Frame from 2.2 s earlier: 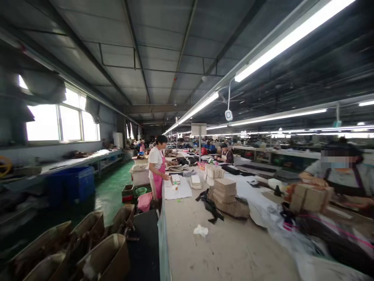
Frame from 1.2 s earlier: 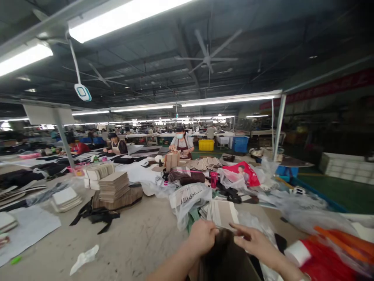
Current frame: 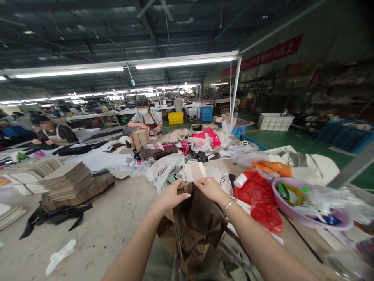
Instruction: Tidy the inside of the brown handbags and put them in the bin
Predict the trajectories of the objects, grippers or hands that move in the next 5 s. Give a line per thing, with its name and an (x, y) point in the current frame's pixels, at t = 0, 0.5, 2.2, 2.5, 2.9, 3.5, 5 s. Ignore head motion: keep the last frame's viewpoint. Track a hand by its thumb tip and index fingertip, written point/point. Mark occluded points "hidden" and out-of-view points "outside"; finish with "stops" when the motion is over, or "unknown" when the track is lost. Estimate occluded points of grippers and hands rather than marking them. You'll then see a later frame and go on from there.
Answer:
brown handbag: (192, 228) (196, 230) (196, 213) (190, 224) (188, 226) (187, 227) (189, 222)
left hand: (187, 195)/(185, 181) (193, 190)/(194, 184) unknown
right hand: (195, 182)/(196, 189) (214, 189)/(206, 191) (227, 237)/(222, 230) (211, 238)/(207, 228) (210, 250)/(206, 237) (187, 211)/(182, 199) (178, 187)/(181, 186)

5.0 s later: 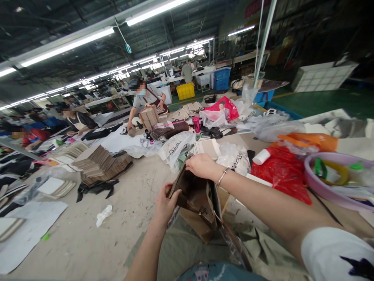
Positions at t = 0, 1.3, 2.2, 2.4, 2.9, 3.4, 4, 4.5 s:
left hand: (179, 190)/(175, 182) (173, 187)/(174, 184) (181, 173)/(180, 179) (187, 171)/(187, 170) (184, 166)/(184, 171) (185, 166)/(185, 172) (184, 166)/(184, 172) (184, 165)/(185, 169)
right hand: (187, 168)/(190, 167) (186, 167)/(185, 167) (187, 166)/(188, 166) (188, 164)/(189, 165) (196, 167)/(193, 157) (197, 157)/(194, 154) (196, 155)/(196, 156) (196, 153)/(195, 154)

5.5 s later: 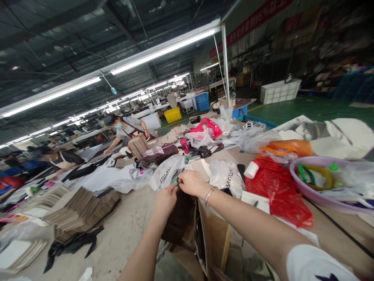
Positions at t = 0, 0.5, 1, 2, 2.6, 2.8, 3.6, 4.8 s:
brown handbag: (194, 237) (194, 235) (192, 235) (196, 258) (193, 253) (192, 255) (190, 251) (191, 248)
left hand: (176, 188)/(176, 191) (176, 187)/(175, 187) (179, 187)/(180, 185) (160, 226)/(155, 244) (190, 218)/(191, 206) (189, 212)/(189, 211) (187, 202)/(183, 206) (188, 194)/(185, 199)
right hand: (182, 183)/(181, 184) (189, 192)/(192, 178) outside/(199, 226) (225, 200)/(218, 200) (217, 210)/(207, 194) (210, 214)/(205, 204) (208, 202)/(209, 204) (203, 192)/(208, 197)

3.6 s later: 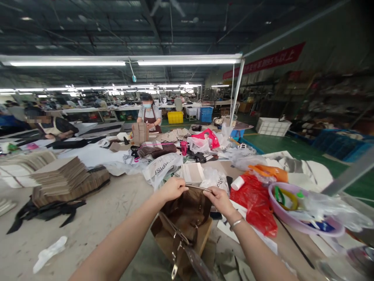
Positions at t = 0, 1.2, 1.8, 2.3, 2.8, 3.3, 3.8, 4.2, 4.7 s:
left hand: (188, 189)/(183, 191) (188, 183)/(185, 187) (187, 181)/(185, 184) (189, 182)/(186, 185) (188, 182)/(186, 184) (189, 181)/(187, 183) (185, 188)/(184, 182) (186, 185)/(186, 183) (185, 183)/(183, 184)
right hand: (205, 192)/(204, 195) (202, 184)/(204, 190) (201, 189)/(201, 173) (200, 187)/(200, 178) (197, 182)/(199, 187) (195, 182)/(197, 184) (194, 182)/(198, 185) (194, 184)/(198, 186) (193, 186)/(198, 189)

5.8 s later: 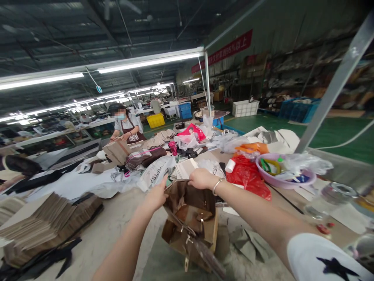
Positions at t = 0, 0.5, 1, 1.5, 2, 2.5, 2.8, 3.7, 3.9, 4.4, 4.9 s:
left hand: (166, 196)/(168, 175) (181, 189)/(180, 185) (177, 190)/(177, 192) (179, 187)/(177, 189) (178, 184)/(177, 187) (176, 184)/(175, 186) (177, 184)/(177, 186) (172, 191)/(174, 192) stops
right hand: (189, 183)/(193, 183) (195, 188)/(200, 190) (195, 190)/(200, 191) (199, 191)/(197, 186) (190, 186)/(192, 185) (188, 188)/(188, 185) (185, 184)/(187, 185) (188, 184)/(193, 186) (188, 189)/(186, 184) (186, 183)/(188, 184) (187, 183)/(188, 185)

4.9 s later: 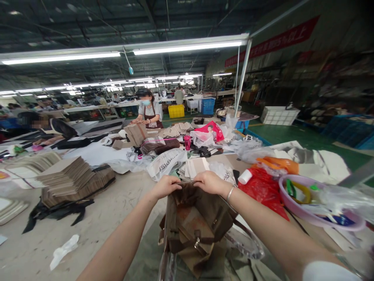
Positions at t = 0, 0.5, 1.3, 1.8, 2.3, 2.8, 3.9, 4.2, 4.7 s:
brown handbag: (196, 223) (199, 225) (201, 224) (198, 231) (198, 228) (198, 225) (197, 223) stops
left hand: (181, 188)/(181, 189) (184, 193)/(186, 192) (185, 189)/(186, 192) (186, 189)/(186, 193) (185, 189)/(189, 185) (186, 190)/(189, 192) (187, 189)/(187, 194) (189, 191)/(188, 194) (188, 187)/(187, 193)
right hand: (195, 184)/(196, 186) (198, 187)/(197, 189) (199, 192)/(195, 182) (192, 197)/(193, 180) (192, 204)/(191, 198) (188, 191)/(189, 197) (193, 191)/(193, 193) (194, 192)/(193, 193) (192, 185)/(190, 193)

